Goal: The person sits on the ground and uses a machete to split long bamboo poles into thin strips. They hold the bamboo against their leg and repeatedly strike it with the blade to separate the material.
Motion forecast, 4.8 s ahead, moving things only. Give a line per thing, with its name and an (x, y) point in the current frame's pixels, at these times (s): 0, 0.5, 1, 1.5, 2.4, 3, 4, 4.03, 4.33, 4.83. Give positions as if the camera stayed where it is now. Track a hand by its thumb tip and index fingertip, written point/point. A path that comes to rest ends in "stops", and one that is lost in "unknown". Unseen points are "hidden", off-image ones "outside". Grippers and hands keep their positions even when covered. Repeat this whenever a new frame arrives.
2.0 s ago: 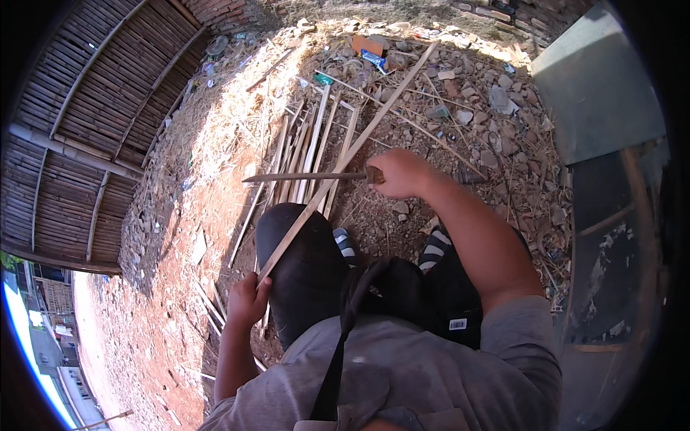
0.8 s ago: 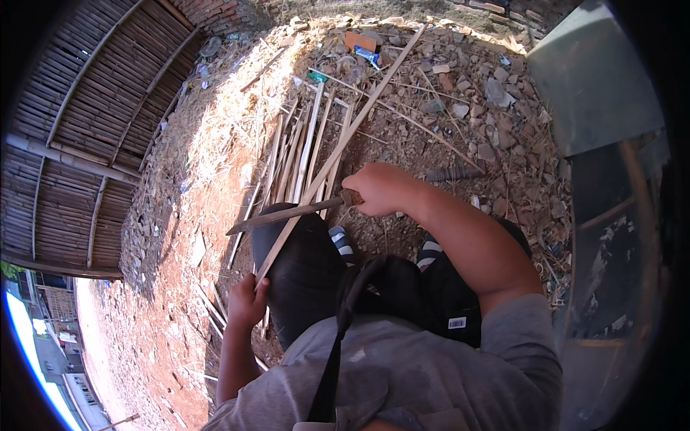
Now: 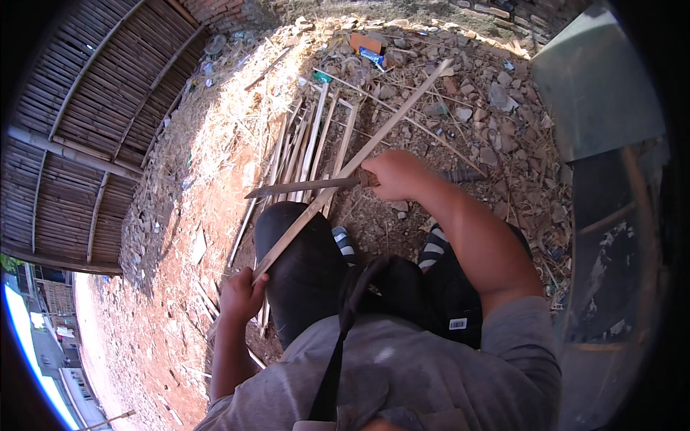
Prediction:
machete with wooden handle: (313, 184) (306, 195) (327, 147) (331, 131) (331, 136) (333, 135) (321, 153) (320, 153) (319, 151) (331, 137)
long flat bamboo strip: (346, 171) (345, 165) (345, 163) (339, 158) stops
right hand: (376, 186)/(376, 174) (372, 194)/(371, 187) (385, 173)/(384, 164) (386, 162)/(388, 152) (383, 166)/(386, 152) (387, 164)/(391, 153) (379, 176)/(385, 165) (378, 176)/(384, 166) (379, 175)/(382, 167) (386, 168)/(389, 158)

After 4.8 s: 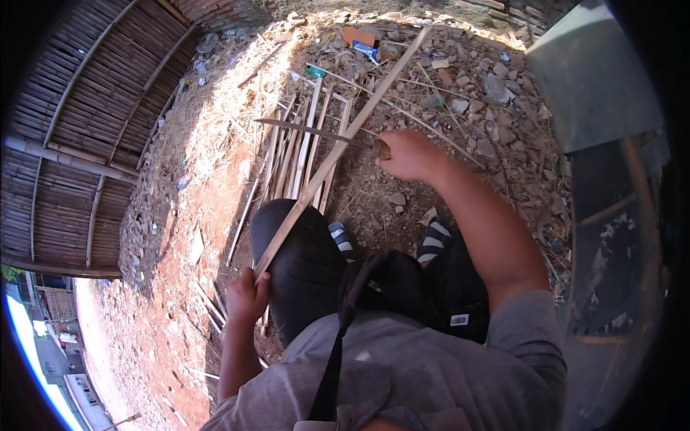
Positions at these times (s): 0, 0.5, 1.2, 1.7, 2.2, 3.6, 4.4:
machete with wooden handle: (323, 133) (316, 145) (310, 164) (322, 135) (330, 119) (339, 118) (306, 213)
right hand: (380, 162)/(384, 152) (375, 170)/(375, 157) (375, 178)/(373, 166) (384, 160)/(386, 151) (387, 153)/(388, 141) (393, 149)/(397, 139) (367, 194)/(366, 185)

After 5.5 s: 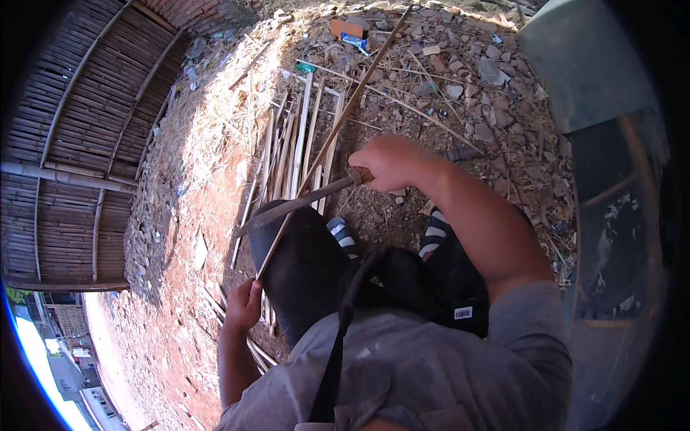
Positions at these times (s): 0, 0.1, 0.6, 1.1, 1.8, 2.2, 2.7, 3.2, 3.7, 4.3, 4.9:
machete with wooden handle: (304, 200) (318, 133) (304, 180) (300, 212) (298, 208) (334, 113) (381, 64) (319, 133) (307, 168) (317, 136) (343, 93)
long flat bamboo strip: (327, 145) (318, 140) (333, 147) (332, 148) (334, 146) (339, 144) (344, 151) (338, 148) stops
right hand: (373, 181)/(368, 172) (385, 149)/(383, 137) (372, 171)/(373, 161) (366, 186)/(361, 183) (363, 185)/(361, 178) (395, 139)/(397, 131) (412, 116)/(416, 109) (382, 150)/(385, 138) (375, 166)/(375, 154) (378, 156)/(385, 146) (396, 133)/(402, 123)

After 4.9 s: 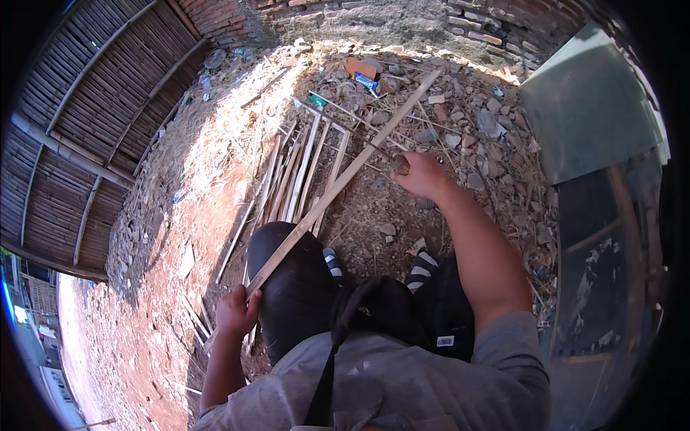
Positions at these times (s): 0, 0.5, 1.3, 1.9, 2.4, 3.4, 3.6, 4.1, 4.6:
machete with wooden handle: (351, 133) (389, 108) (378, 126) (362, 124) (346, 146) (328, 148) (305, 218) (302, 201) (389, 119)
long flat bamboo strip: (340, 183) (341, 185) (336, 178) (336, 186) (333, 186) (326, 175) (332, 182) (331, 179) (336, 180)
right hand: (394, 175)/(400, 167) (408, 159)/(414, 154) (402, 166)/(408, 160) (403, 171)/(409, 162) (394, 181)/(398, 173) (372, 186)/(382, 176) (360, 217)/(370, 202) (362, 211)/(362, 200) (410, 158)/(417, 150)

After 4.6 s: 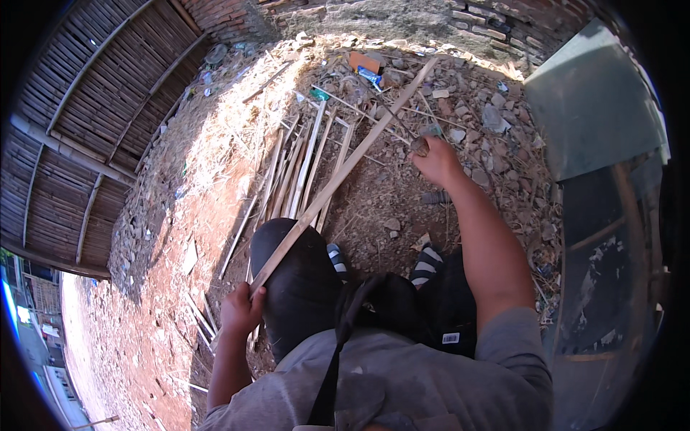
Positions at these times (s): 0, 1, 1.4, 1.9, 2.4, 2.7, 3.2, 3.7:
machete with wooden handle: (392, 113) (306, 198) (363, 124) (315, 188) (306, 187) (332, 153) (305, 203) (349, 128)
right hand: (414, 153)/(421, 145) (367, 205)/(371, 194) (401, 167)/(406, 157) (376, 197)/(377, 186) (367, 202)/(369, 193) (385, 182)/(386, 171) (367, 208)/(370, 197) (390, 172)/(393, 160)

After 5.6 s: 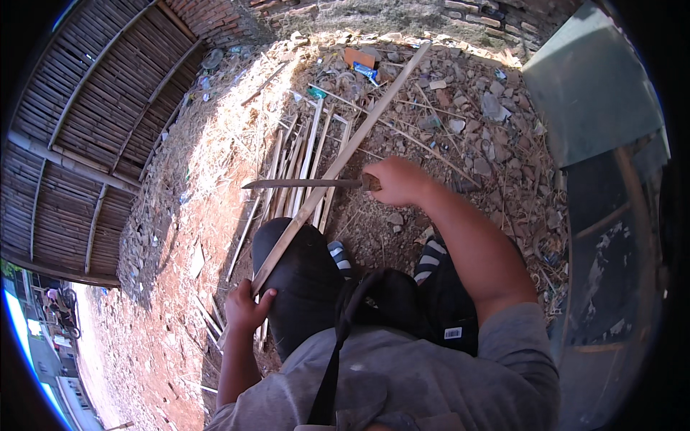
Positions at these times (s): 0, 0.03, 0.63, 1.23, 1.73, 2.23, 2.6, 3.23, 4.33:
machete with wooden handle: (313, 183) (315, 180) (315, 194) (315, 190) (309, 186) (337, 135) (303, 204) (304, 186) (306, 189)
right hand: (374, 192)/(377, 181) (375, 190)/(378, 179) (376, 197)/(378, 185) (375, 198)/(377, 186) (368, 199)/(372, 187) (386, 173)/(387, 161) (369, 203)/(366, 193) stops

